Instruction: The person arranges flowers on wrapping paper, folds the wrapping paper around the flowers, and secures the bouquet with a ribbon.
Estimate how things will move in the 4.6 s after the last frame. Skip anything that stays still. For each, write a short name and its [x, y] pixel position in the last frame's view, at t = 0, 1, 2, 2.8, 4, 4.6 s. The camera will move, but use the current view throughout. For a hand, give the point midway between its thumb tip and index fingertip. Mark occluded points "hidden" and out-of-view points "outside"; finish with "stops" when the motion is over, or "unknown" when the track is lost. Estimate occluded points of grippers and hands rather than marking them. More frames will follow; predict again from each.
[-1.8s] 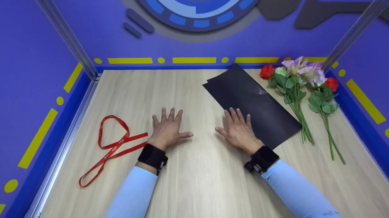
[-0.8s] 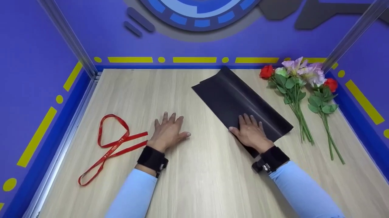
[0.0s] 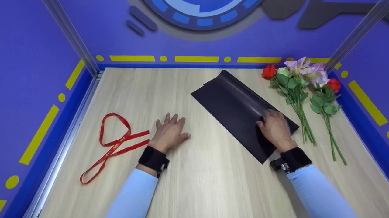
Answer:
black wrapping paper: [244, 113] [246, 112] [244, 99] [245, 104] [235, 101] [221, 117]
left hand: [189, 129] [190, 129] [190, 129] [181, 128] [173, 119] [176, 116]
right hand: [264, 118] [287, 114] [255, 125] [278, 118] [239, 124] [233, 149]

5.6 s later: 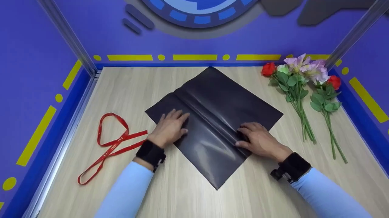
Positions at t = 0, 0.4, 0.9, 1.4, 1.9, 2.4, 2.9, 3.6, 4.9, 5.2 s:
right hand: [240, 137] [252, 127] stops

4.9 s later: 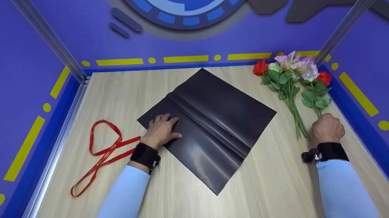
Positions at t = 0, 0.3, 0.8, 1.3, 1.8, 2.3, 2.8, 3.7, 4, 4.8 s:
white rose: [315, 105] [315, 105] [310, 103] [308, 101] [262, 81] [200, 93] stops
right hand: [324, 128] [323, 126] [312, 125] [300, 110] [256, 99] [206, 106] [205, 109] [207, 119] stops

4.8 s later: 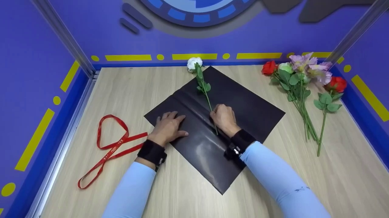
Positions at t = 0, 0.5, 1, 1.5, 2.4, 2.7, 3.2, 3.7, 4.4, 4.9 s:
full red rose with leafy stem: [325, 111] [325, 111] [325, 111] [325, 111] [325, 110] [324, 111] [323, 92] [261, 88] [218, 94] [212, 94]
right hand: [216, 116] [219, 114] [254, 114] [297, 117] [326, 134] [322, 134] [315, 122] [262, 111] [222, 114] [217, 114]

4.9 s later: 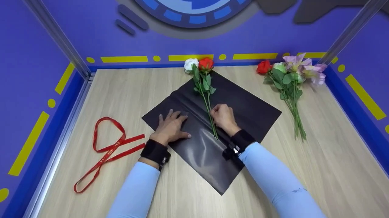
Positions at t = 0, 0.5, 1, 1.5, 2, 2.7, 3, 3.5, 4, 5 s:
small red rose: [282, 91] [282, 91] [282, 91] [282, 91] [282, 91] [280, 95] [280, 93] [268, 74] [232, 82] [219, 93]
right hand: [214, 114] [214, 114] [214, 112] [233, 110] [280, 110] [296, 118] [295, 116] [272, 103] [231, 105] [221, 113]

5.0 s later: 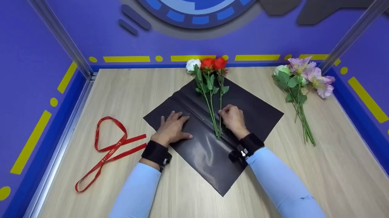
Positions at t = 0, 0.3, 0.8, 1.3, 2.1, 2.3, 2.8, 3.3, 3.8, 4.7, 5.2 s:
pale green rose: [293, 96] [293, 96] [293, 96] [293, 96] [293, 96] [293, 97] [292, 96] [290, 95] [285, 85] [222, 77] [217, 90]
right hand: [223, 114] [222, 115] [222, 114] [236, 114] [281, 111] [294, 114] [302, 116] [299, 116] [287, 105] [225, 101] [220, 106]

